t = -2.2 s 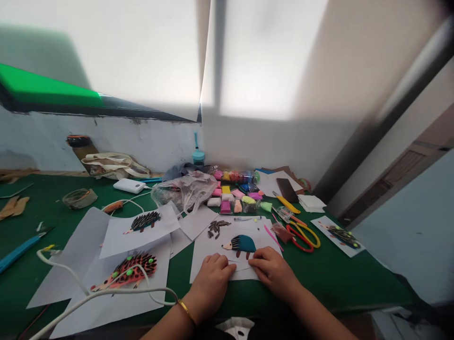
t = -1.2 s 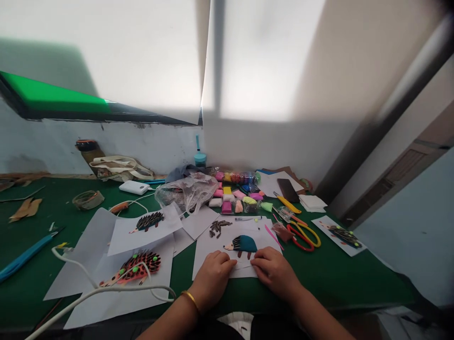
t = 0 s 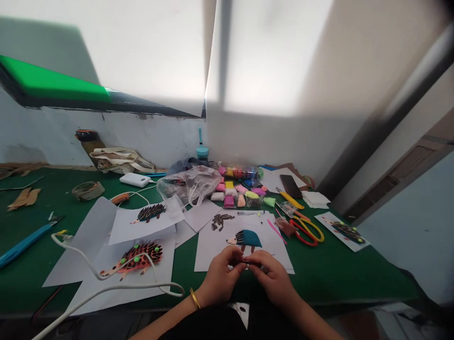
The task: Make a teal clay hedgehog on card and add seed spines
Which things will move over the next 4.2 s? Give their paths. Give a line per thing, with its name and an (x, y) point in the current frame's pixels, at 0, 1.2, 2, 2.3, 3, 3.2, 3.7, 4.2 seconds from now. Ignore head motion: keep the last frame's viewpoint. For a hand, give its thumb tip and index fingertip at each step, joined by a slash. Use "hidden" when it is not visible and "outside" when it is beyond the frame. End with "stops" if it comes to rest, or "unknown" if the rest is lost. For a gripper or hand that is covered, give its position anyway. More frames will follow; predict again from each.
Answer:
dark sunflower seed: (245, 262) (250, 239) hidden hidden hidden hidden hidden hidden
left hand: (242, 266)/(244, 256) (238, 284)/(249, 277) (238, 279)/(248, 272) (239, 277)/(248, 273) (239, 277)/(248, 272) (239, 276)/(248, 274) stops
right hand: (251, 266)/(244, 262) (253, 239)/(251, 242) (250, 242)/(248, 244) (248, 240)/(246, 243) (249, 241)/(246, 241) (252, 243)/(250, 244) (248, 240)/(245, 243) (246, 241)/(244, 243)

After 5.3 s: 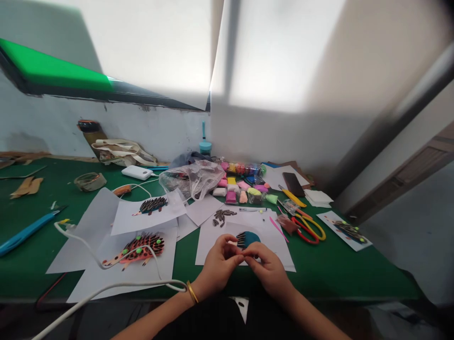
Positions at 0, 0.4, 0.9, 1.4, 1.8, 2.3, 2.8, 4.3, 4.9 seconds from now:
dark sunflower seed: (240, 253) (251, 243) (250, 240) (248, 239) (246, 238) hidden hidden hidden hidden
left hand: (245, 257)/(237, 242) (240, 253)/(239, 250) (235, 260)/(236, 262) (234, 259)/(234, 262) (233, 258)/(233, 262) (234, 258)/(234, 263) (233, 259)/(233, 263) (232, 258)/(233, 264) (230, 252)/(232, 255)
right hand: (246, 256)/(242, 257) (258, 239)/(254, 242) (253, 241)/(248, 239) (252, 240)/(249, 242) (250, 239)/(247, 242) (248, 238)/(245, 241) (250, 239)/(247, 238) (249, 238)/(245, 241) (251, 236)/(247, 236)

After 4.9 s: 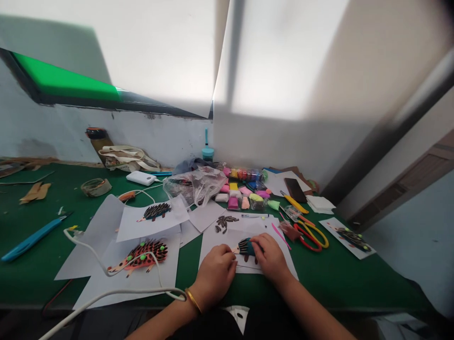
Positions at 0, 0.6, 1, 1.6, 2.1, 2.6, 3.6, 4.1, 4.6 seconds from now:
left hand: (233, 260)/(235, 263) (223, 227)/(225, 229) (242, 252)/(245, 257) (238, 268)/(240, 272) stops
right hand: (254, 243)/(250, 243) (259, 239)/(253, 240) (254, 254)/(251, 252) (255, 246)/(256, 251) (252, 247)/(251, 251) stops

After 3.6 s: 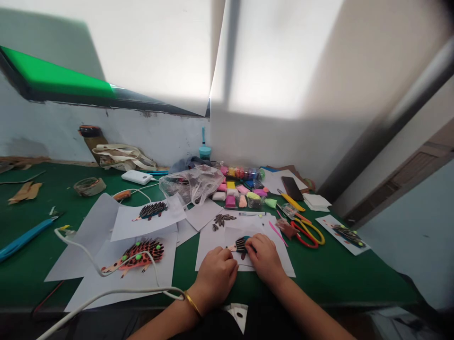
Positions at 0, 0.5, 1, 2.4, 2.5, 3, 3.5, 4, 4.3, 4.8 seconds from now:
dark sunflower seed: hidden hidden hidden hidden (234, 236) (235, 241) (252, 246) (248, 248) hidden hidden
left hand: (235, 265)/(236, 270) (235, 264)/(237, 269) (236, 265)/(236, 270) (219, 226)/(221, 227) (228, 231)/(231, 231) (235, 247)/(240, 242) (235, 268)/(244, 268) stops
right hand: (248, 245)/(247, 249) (249, 246)/(247, 249) (248, 245)/(247, 250) (260, 234)/(255, 230) (255, 237)/(251, 233) (253, 238)/(252, 242) (254, 248)/(254, 251) (251, 249)/(250, 252) stops

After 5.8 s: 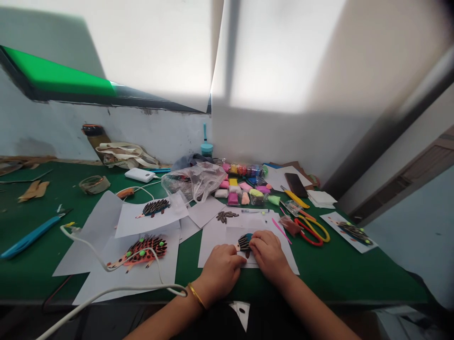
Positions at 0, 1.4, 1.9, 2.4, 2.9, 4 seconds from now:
left hand: (237, 265)/(247, 265) (239, 259)/(238, 228) stops
right hand: (254, 245)/(250, 247) (256, 230)/(254, 232) (253, 231)/(250, 232) stops

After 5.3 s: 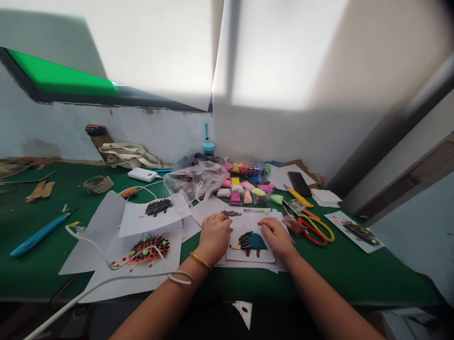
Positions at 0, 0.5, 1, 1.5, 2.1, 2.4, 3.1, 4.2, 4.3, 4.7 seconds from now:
dark sunflower seed: hidden (231, 214) (255, 230) (254, 228) (251, 232) hidden hidden hidden hidden hidden
left hand: (230, 230)/(233, 225) (232, 217)/(234, 219) (253, 227)/(252, 233) (245, 257)/(243, 226) (243, 262)/(241, 225) (243, 262)/(241, 225) (251, 254)/(245, 230) (253, 254)/(247, 233) (253, 254)/(247, 233) (234, 229)/(234, 222)
right hand: (264, 225)/(258, 225) (264, 225)/(259, 225) (253, 231)/(248, 228) (257, 230)/(254, 230) (255, 232)/(251, 233) (254, 233)/(250, 234) (254, 234)/(250, 236) (255, 233)/(250, 234) (255, 233)/(250, 234) (260, 228)/(255, 223)

